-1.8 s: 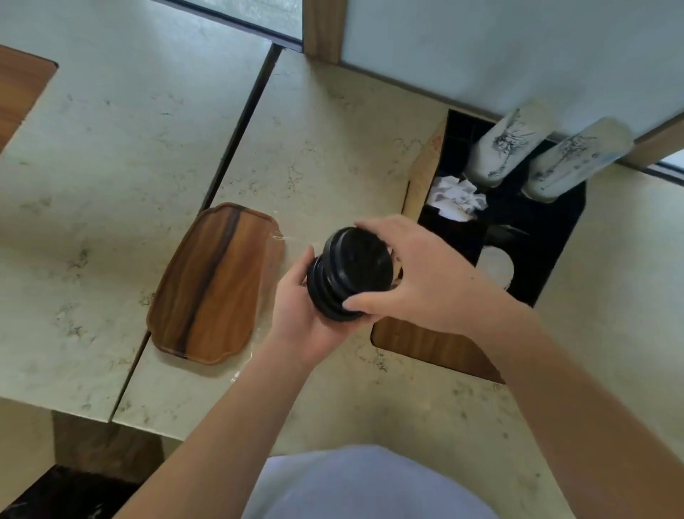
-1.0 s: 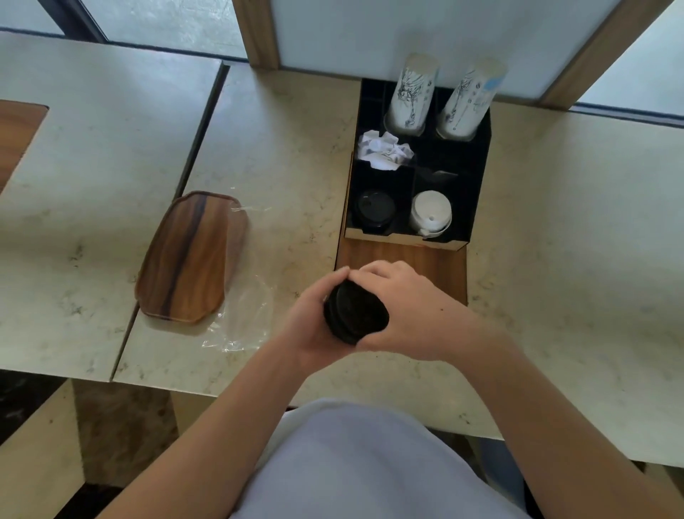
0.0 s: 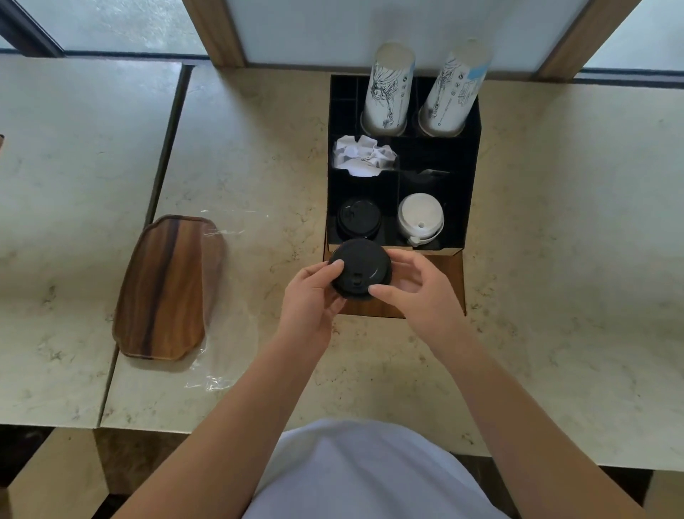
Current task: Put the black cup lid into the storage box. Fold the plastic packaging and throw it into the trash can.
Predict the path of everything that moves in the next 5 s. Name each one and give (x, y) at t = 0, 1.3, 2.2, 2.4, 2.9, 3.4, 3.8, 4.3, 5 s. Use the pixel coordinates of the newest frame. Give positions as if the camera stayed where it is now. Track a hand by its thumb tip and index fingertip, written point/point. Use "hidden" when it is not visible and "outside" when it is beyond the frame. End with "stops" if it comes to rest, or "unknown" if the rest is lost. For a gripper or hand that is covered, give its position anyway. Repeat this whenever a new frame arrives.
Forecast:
stack of black cup lids: (360, 268) (366, 212) (372, 216) (371, 219) (366, 221) stops
clear plastic packaging bag: (231, 302) (231, 302) (231, 302) (231, 302) (231, 302) (231, 302) (231, 302) (231, 302) (261, 266)
left hand: (339, 266)/(336, 267) (346, 208)/(360, 185) (363, 221)/(356, 213) (366, 224)/(356, 216) (352, 219)/(341, 207) (348, 214)/(344, 212) (321, 235)/(317, 216) (223, 378)/(215, 400) (211, 322)/(202, 324)
right hand: (371, 289)/(384, 255) (356, 246)/(365, 234) (351, 239)/(349, 237) (345, 246)/(356, 240) (366, 244)/(373, 207) (371, 244)/(372, 205) (358, 272)/(361, 249) (266, 350)/(282, 352) (224, 311)/(199, 244)

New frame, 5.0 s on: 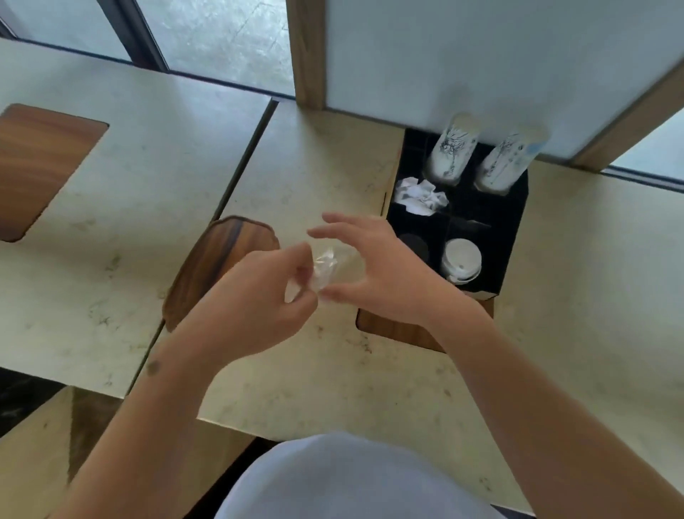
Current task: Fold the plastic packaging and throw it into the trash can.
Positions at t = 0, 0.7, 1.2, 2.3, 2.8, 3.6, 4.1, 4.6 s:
clear plastic packaging bag: (326, 269) (481, 356) (476, 299) (478, 264) (479, 293) (500, 331) (450, 329) (463, 323)
left hand: (318, 290)/(311, 290) (554, 277)/(542, 271) (551, 207)/(549, 225) (419, 238)/(419, 248) (455, 310)/(448, 315) (442, 348)/(443, 351) (404, 321)/(397, 323) (435, 302)/(446, 312)
right hand: (318, 289)/(308, 230) (491, 286)/(510, 300) (511, 307)/(516, 309) (612, 313)/(595, 323) (463, 316)/(442, 311) (477, 351)/(480, 340) (499, 381)/(481, 395) (489, 290)/(516, 216)

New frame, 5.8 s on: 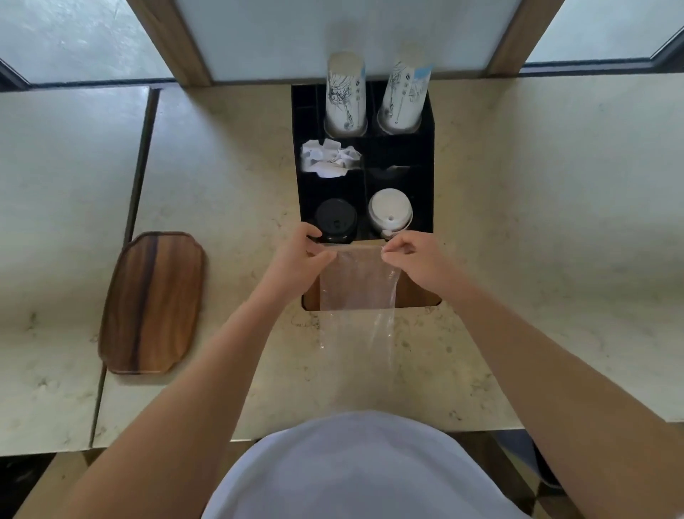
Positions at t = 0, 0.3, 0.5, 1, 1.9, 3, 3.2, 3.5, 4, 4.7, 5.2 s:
clear plastic packaging bag: (358, 316) (358, 316) (359, 317) (352, 315) (354, 322) (354, 325) (355, 323) (353, 324) stops
left hand: (334, 249)/(322, 236) (339, 269)/(325, 257) (337, 263)/(337, 251) (352, 254)/(346, 254) (320, 267)/(318, 271) (326, 271)/(324, 272) (324, 270)/(323, 272) (321, 270)/(322, 274) (318, 281)/(320, 278) (322, 275)/(324, 279) (315, 285)/(322, 283)
right hand: (384, 252)/(383, 252) (378, 263)/(385, 268) (371, 262)/(372, 264) (365, 256)/(363, 257) (386, 268)/(384, 268) (379, 267)/(381, 265) (380, 265)/(383, 267) (384, 265)/(386, 270) (382, 274)/(377, 269) (372, 274)/(373, 277) (381, 276)/(377, 279)

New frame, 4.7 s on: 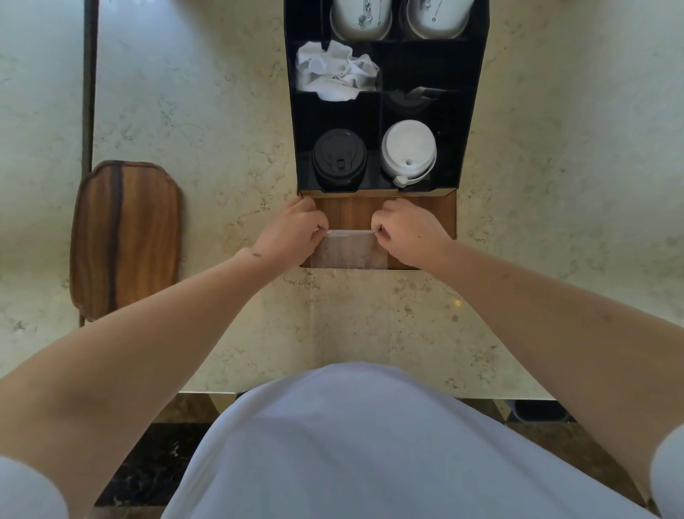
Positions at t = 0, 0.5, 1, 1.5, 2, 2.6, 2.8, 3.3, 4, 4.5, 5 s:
left hand: (320, 228)/(323, 232) (311, 240)/(319, 238) (314, 245)/(315, 246) (317, 241)/(322, 243) (309, 257)/(316, 255) (320, 258)/(320, 257) (321, 251)/(320, 241) (315, 253)/(317, 258) (310, 264)/(313, 264) (313, 267)/(309, 273) (320, 259)/(325, 260)
right hand: (379, 230)/(380, 234) (389, 234)/(384, 235) (374, 243)/(384, 243) (376, 243)/(379, 244) (383, 244)/(385, 251) (377, 251)/(382, 255) (372, 257)/(375, 251) (380, 252)/(379, 256) (399, 265)/(382, 254) (390, 265)/(387, 260) (380, 258)/(380, 257)

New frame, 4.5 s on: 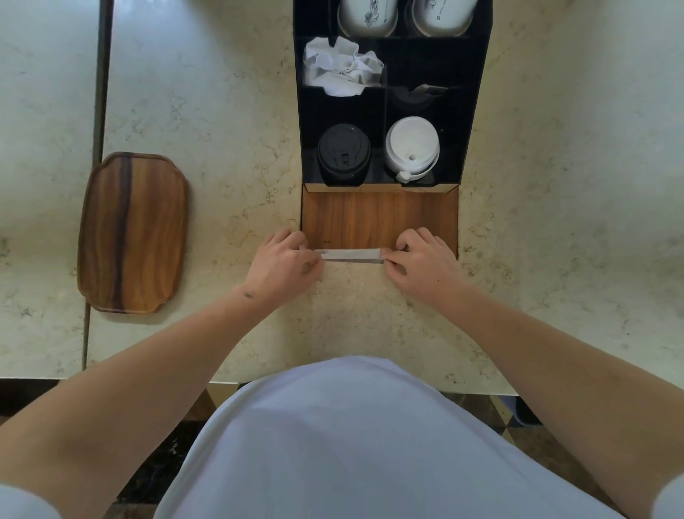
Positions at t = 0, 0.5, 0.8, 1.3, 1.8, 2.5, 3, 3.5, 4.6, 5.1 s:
clear plastic packaging bag: (351, 291) (352, 292) (352, 293) (353, 294) (350, 296) (348, 300) (346, 299) (348, 298) (350, 302) (352, 308)
left hand: (316, 259)/(312, 265) (323, 252)/(328, 253) (319, 257)/(316, 266) (322, 259)/(321, 258) (319, 265)/(319, 272) (313, 285)/(312, 286) (318, 276)/(321, 269) (319, 272)/(315, 277) (319, 277)/(323, 277) (301, 296)/(312, 297)
right hand: (392, 258)/(389, 254) (382, 252)/(383, 252) (388, 259)/(388, 263) (385, 262)/(384, 268) (381, 263)/(378, 268) (387, 284)/(383, 276) (377, 269)/(376, 264) (375, 267)/(374, 270) (378, 281)/(378, 279) (386, 289)/(391, 292)

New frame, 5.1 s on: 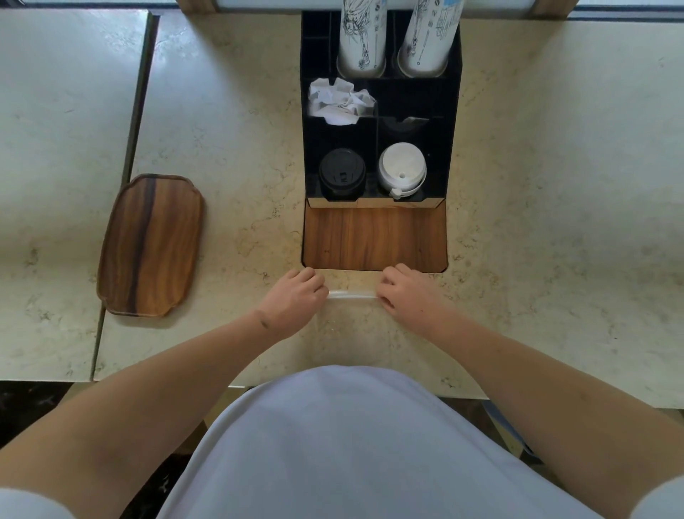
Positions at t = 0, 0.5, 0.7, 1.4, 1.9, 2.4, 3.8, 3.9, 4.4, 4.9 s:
clear plastic packaging bag: (351, 311) (350, 312) (350, 314) (351, 322) (350, 321) (354, 325) (353, 336) (353, 336) stops
left hand: (302, 301)/(313, 302) (319, 289)/(324, 282) (316, 293)/(323, 294) (319, 310)/(315, 316) (318, 298)/(324, 296) (306, 330)/(317, 329) (308, 337)/(321, 335) (304, 345)/(322, 333) (328, 322)/(322, 322) (313, 334)/(315, 336)
right hand: (381, 294)/(387, 297) (377, 295)/(378, 290) (381, 296)/(380, 298) (382, 310)/(387, 313) (381, 300)/(379, 298) (396, 322)/(393, 324) (400, 331)/(392, 334) (406, 341)/(390, 331) (381, 323)/(387, 332) (385, 332)/(386, 336)

